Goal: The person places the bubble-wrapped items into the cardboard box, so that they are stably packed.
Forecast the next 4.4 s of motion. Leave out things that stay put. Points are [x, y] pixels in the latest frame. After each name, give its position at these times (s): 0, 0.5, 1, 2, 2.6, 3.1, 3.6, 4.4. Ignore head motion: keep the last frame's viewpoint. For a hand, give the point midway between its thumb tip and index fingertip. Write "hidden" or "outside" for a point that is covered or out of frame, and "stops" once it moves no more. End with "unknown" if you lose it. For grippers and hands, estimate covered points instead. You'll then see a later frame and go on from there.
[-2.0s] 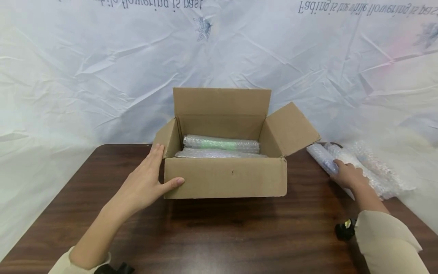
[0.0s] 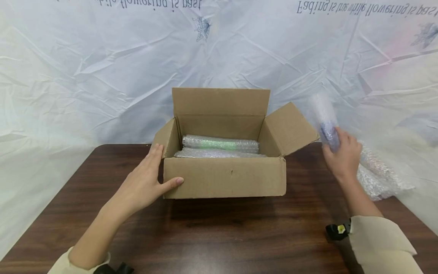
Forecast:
bubble-wrapped blue item: [329, 132] [332, 117] [328, 106] [271, 102] [228, 119] [226, 136] [226, 138] [223, 142]
right hand: [336, 136] [340, 124] [336, 118] [286, 115] [245, 128] [237, 137] [235, 137] [237, 134]

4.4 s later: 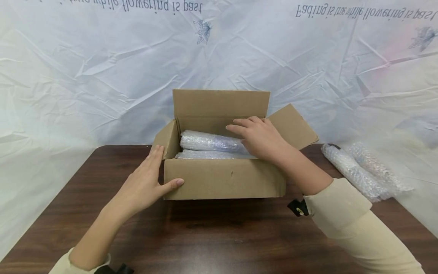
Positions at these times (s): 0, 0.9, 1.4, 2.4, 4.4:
bubble-wrapped white item: [353, 172] [353, 172] [353, 172] [352, 170] [345, 128]
right hand: [236, 134] [346, 119] [360, 147] [364, 174] [364, 140]

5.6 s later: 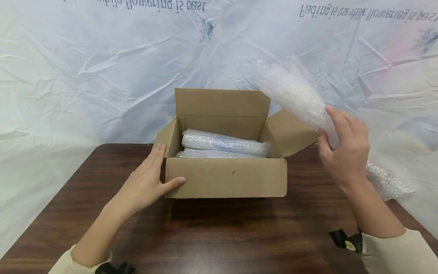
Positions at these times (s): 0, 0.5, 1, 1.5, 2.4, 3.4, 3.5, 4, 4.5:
bubble-wrapped white item: [303, 101] [241, 111] [229, 119] [227, 123] [224, 127] stops
bubble-wrapped brown patterned item: [382, 175] [382, 175] [382, 175] [382, 175] [382, 175] [382, 175] [382, 175] [367, 166] [369, 172]
right hand: [328, 117] [277, 117] [251, 118] [246, 119] [250, 120] [387, 143] [387, 152] [383, 171] [387, 179]

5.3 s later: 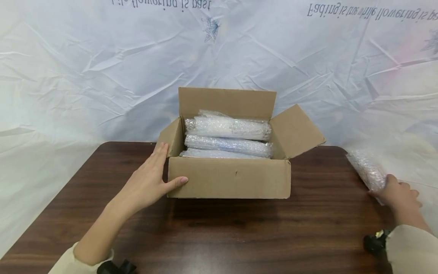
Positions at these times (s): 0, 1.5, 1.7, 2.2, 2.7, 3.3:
bubble-wrapped brown patterned item: [376, 178] [358, 143] [356, 133] [356, 113] [354, 91] [270, 105]
right hand: [387, 186] [371, 151] [369, 145] [369, 127] [366, 112] [303, 122]

